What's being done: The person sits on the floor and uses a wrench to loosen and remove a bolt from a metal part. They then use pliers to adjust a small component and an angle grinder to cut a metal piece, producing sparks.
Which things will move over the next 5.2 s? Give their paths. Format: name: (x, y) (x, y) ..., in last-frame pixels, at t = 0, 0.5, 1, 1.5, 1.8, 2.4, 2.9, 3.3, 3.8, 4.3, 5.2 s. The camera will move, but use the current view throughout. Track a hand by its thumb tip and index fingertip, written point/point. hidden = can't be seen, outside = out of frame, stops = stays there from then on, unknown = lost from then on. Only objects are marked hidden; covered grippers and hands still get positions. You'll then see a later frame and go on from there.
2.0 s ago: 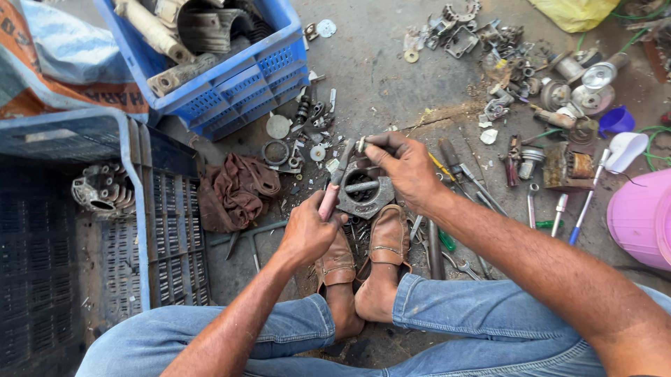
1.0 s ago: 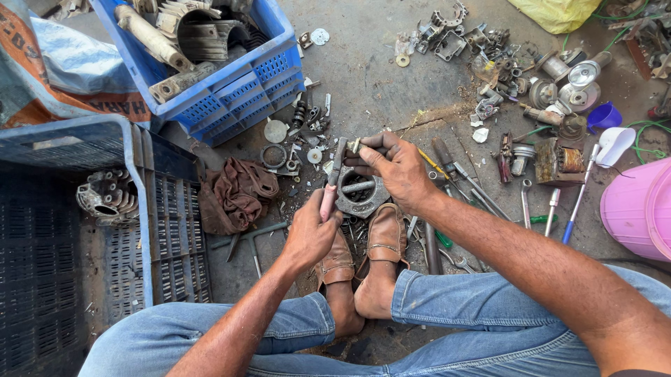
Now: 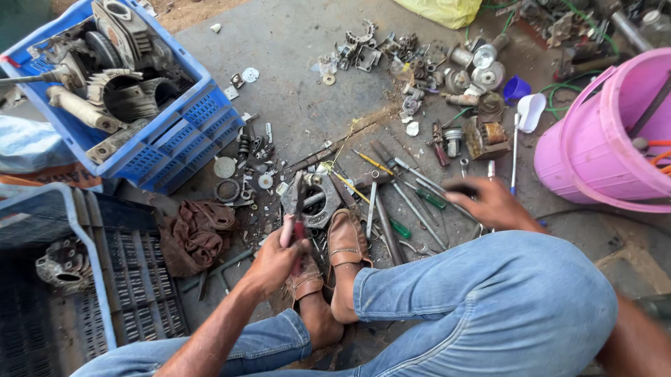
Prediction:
small metal component: (311, 179) (300, 171) (306, 177) (310, 180) (310, 181) (312, 180) (311, 181) (310, 181) (304, 183) stops
left hand: (306, 243)/(308, 242) (303, 255)/(308, 233) (300, 266)/(304, 230) (306, 259)/(304, 229) (310, 245)/(298, 224) (312, 249)/(299, 239) (308, 249)/(294, 236) (304, 252)/(298, 238) (303, 263)/(308, 236) (304, 266)/(309, 238) (322, 256)/(291, 232)
right hand: (452, 199)/(448, 186) (301, 189)/(307, 164) (310, 183)/(323, 174) (316, 183)/(324, 188) (314, 183)/(320, 188) (325, 177)/(315, 178) (320, 184)/(316, 180) (309, 194)/(307, 173) (308, 194)/(300, 174) (309, 196)/(299, 176) (310, 194)/(305, 177)

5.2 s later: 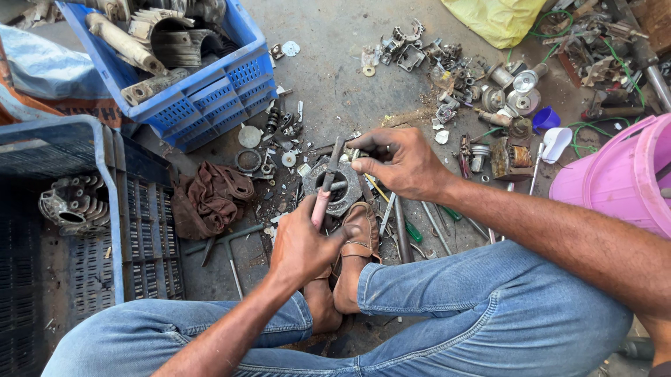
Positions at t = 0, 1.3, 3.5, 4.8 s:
pink-handled pliers: (326, 184) hidden hidden (351, 127)
small metal component: (351, 155) hidden hidden (358, 82)
angle grinder: hidden outside outside (458, 104)
right hand: (356, 167)/(352, 150) (637, 334)/(648, 351) outside (488, 99)/(437, 86)

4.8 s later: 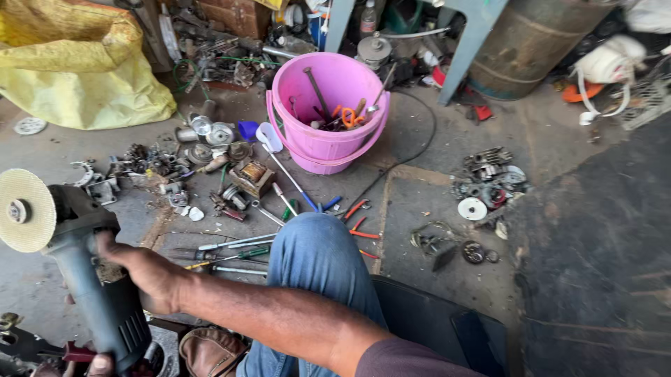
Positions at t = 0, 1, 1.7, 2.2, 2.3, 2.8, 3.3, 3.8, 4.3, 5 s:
pink-handled pliers: (52, 351) outside outside stops
small metal component: (9, 322) (63, 351) hidden hidden hidden hidden hidden hidden hidden hidden
angle grinder: (84, 267) (119, 295) (157, 302) (160, 335) (160, 335) (153, 342) (152, 342) (152, 343) (150, 344) (154, 340)
left hand: (123, 348)/(109, 346) outside outside outside outside outside outside outside stops
right hand: (111, 238)/(73, 263) (156, 256)/(116, 291) (168, 319)/(161, 275) (170, 349)/(166, 303) (172, 348)/(167, 301) (168, 355)/(163, 312) (169, 352)/(163, 317) (168, 353)/(161, 318) (169, 353)/(164, 322) (174, 349)/(168, 319)

